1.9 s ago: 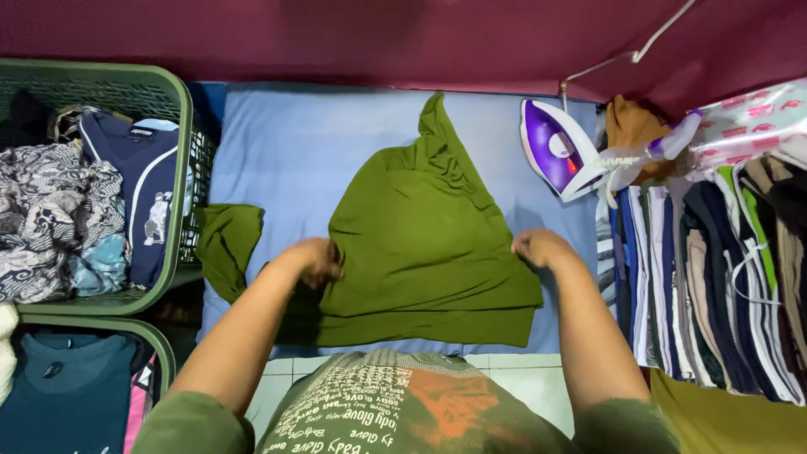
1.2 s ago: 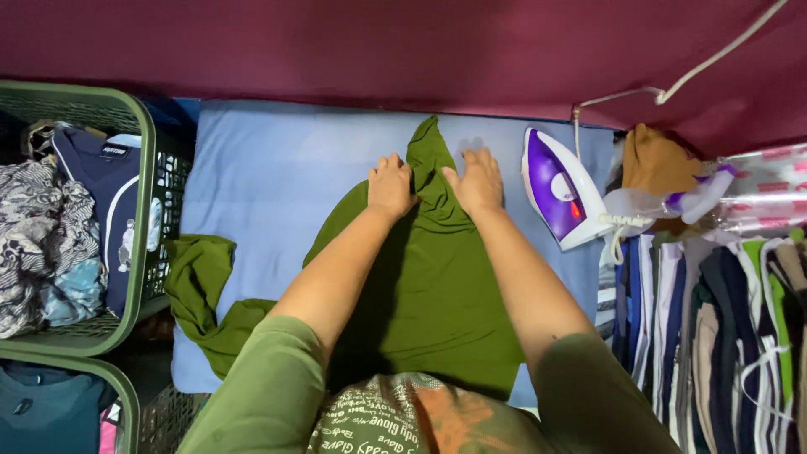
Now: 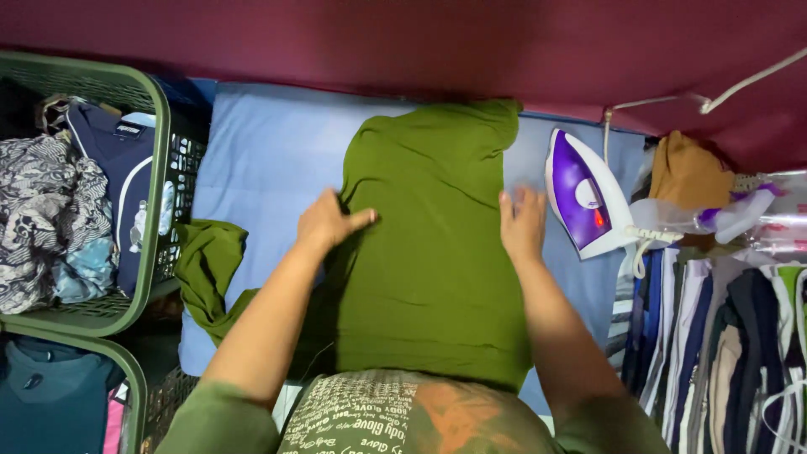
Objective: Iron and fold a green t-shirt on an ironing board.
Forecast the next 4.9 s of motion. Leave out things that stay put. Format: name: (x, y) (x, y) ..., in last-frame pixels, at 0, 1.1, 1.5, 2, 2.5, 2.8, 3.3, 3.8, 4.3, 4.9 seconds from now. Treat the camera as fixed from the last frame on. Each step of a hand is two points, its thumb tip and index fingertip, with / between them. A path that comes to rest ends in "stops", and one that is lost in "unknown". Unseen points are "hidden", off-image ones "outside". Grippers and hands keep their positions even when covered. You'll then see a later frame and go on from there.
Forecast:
olive green shirt: (422, 252) (437, 253) (437, 251) (433, 247) (438, 258) (429, 264) stops
purple and white iron: (589, 195) (589, 195) (589, 195) (589, 195) (589, 195) (596, 192) (412, 229) (419, 214) (429, 195) (475, 166)
left hand: (373, 217)/(335, 201) (402, 194)/(390, 160) (399, 169)/(397, 148) (373, 231)/(349, 211) (389, 266)/(386, 227) (412, 316)/(414, 272) (378, 262)/(369, 244) (397, 269)/(364, 221) (410, 233)/(380, 189) (408, 227)/(379, 181)
right hand: (502, 197)/(518, 188) (510, 137)/(500, 107) (523, 111)/(524, 100) (497, 223)/(519, 215) (579, 212)/(601, 194) (600, 182)/(630, 169) (399, 221)/(422, 212) (413, 197)/(436, 189) (423, 177)/(451, 175) (470, 149)/(498, 148)

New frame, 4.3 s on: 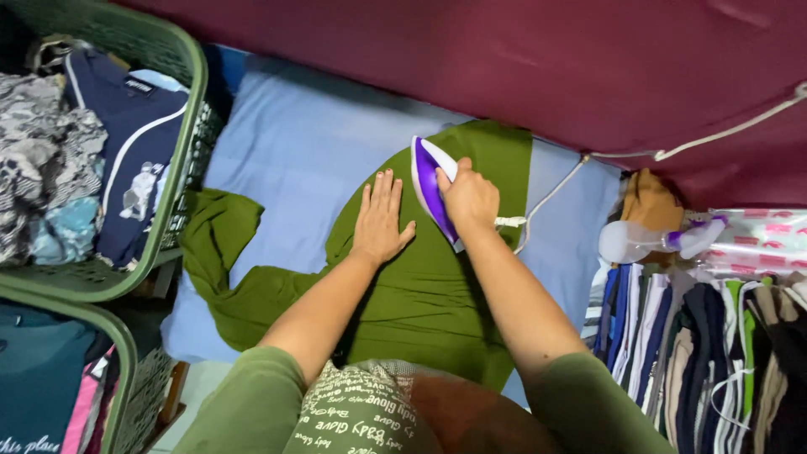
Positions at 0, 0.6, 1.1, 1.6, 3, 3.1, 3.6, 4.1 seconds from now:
purple and white iron: (441, 189) (487, 170) (516, 170) (541, 165) (508, 283) (505, 279) (416, 289) (457, 288)
left hand: (415, 224)/(395, 178) (414, 218)/(395, 170) (411, 216)/(393, 170) (412, 216)/(395, 168) (377, 271)/(376, 229) (372, 263)/(351, 223) (370, 262)/(346, 232) (368, 264)/(349, 239)
right hand: (438, 171)/(463, 175) (484, 155)/(507, 159) (519, 149)/(540, 155) (543, 146)/(564, 155) (497, 244)/(519, 247) (496, 244)/(519, 246) (404, 245)/(428, 238) (446, 238)/(465, 237)

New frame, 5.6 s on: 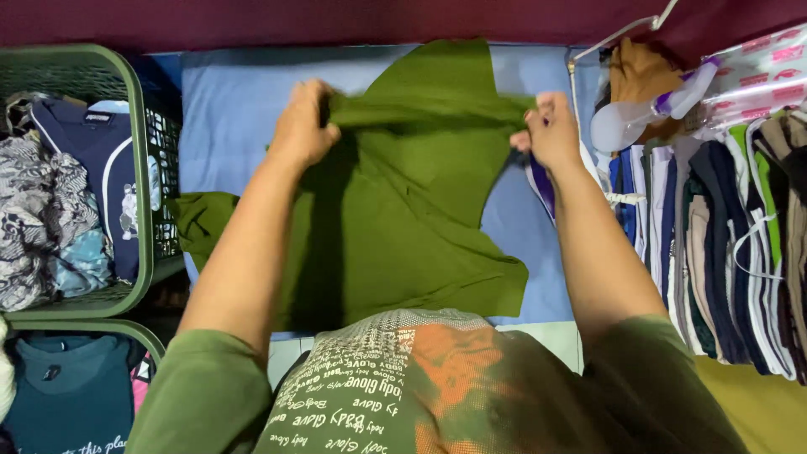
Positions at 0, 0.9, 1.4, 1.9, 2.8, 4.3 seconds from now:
olive green shirt: (403, 202) (399, 151) (390, 148) (378, 156) (397, 141) (463, 40)
left hand: (335, 129)/(326, 91) (348, 179)/(343, 175) (443, 271)/(430, 220) (414, 231)/(431, 224) (426, 222)/(413, 183) (183, 58)/(174, 16)
right hand: (529, 112)/(537, 102) (508, 192)/(518, 188) (439, 238)/(436, 230) (444, 227)/(433, 204) (461, 154)/(449, 144) unknown

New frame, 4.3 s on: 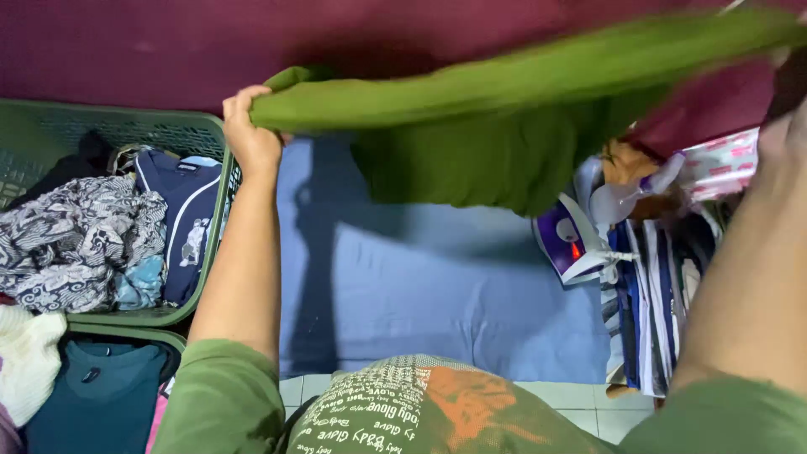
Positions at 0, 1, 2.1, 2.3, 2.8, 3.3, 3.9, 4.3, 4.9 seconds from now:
olive green shirt: (485, 120) (435, 202) (425, 209) (431, 208) (442, 215) (448, 217) (445, 216) (436, 216) (438, 220)
left hand: (263, 117)/(265, 87) (293, 217)/(290, 205) (238, 177)/(240, 158) (288, 176)/(295, 153) (401, 281)/(414, 263) (414, 291)/(417, 269) (376, 262)/(379, 236) (339, 251)/(333, 243) (415, 293)/(417, 282)

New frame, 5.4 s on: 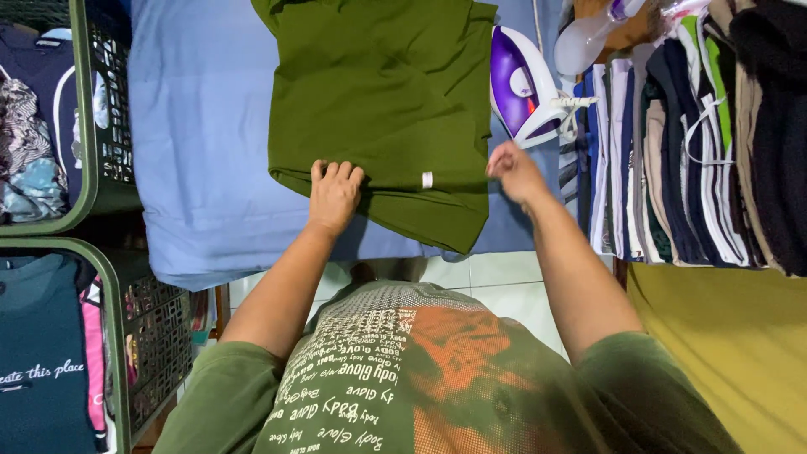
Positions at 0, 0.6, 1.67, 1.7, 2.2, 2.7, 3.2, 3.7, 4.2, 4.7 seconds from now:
olive green shirt: (382, 111) (385, 111) outside outside outside outside (388, 91) outside (367, 63) (365, 109)
left hand: (355, 181)/(356, 178) (334, 174)/(336, 168) outside outside outside unknown
right hand: (493, 168)/(492, 161) (482, 208)/(482, 199) outside outside outside outside (500, 135)/(496, 126) outside (481, 126)/(476, 116) (480, 194)/(475, 184)

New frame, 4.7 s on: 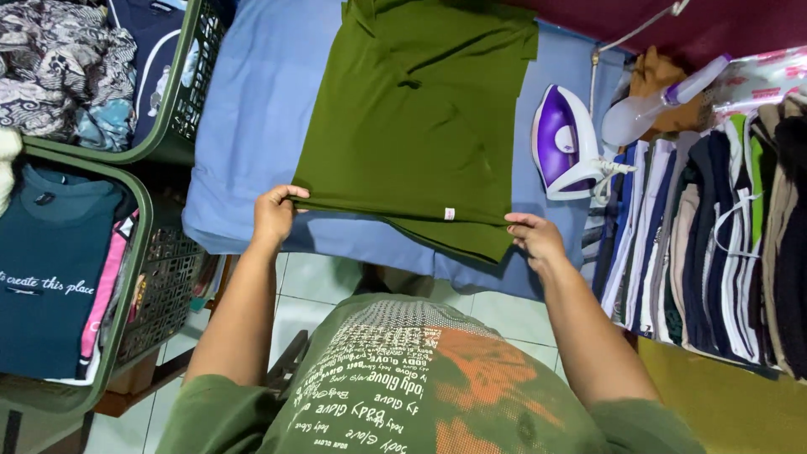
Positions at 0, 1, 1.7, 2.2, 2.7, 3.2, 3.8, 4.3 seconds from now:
olive green shirt: (419, 126) (428, 162) (417, 155) (422, 153) (422, 153) (438, 159) (453, 155) (451, 150)
purple and white iron: (566, 143) (566, 143) (566, 143) (566, 143) (574, 159) (478, 220) (488, 233) (429, 241)
left hand: (289, 201)/(305, 192) (354, 74)/(347, 77) (358, 76)/(359, 45) (409, 176)/(410, 136) (488, 259)/(495, 224) (341, 226)/(318, 210) (337, 237)/(330, 238) (337, 243)/(332, 242)
right hand: (510, 228)/(507, 217) (474, 133)/(473, 117) (475, 120)/(477, 106) (458, 175)/(461, 145) (581, 148)/(599, 125) (476, 219)/(496, 203) (485, 233)/(508, 218) (424, 241)/(444, 223)

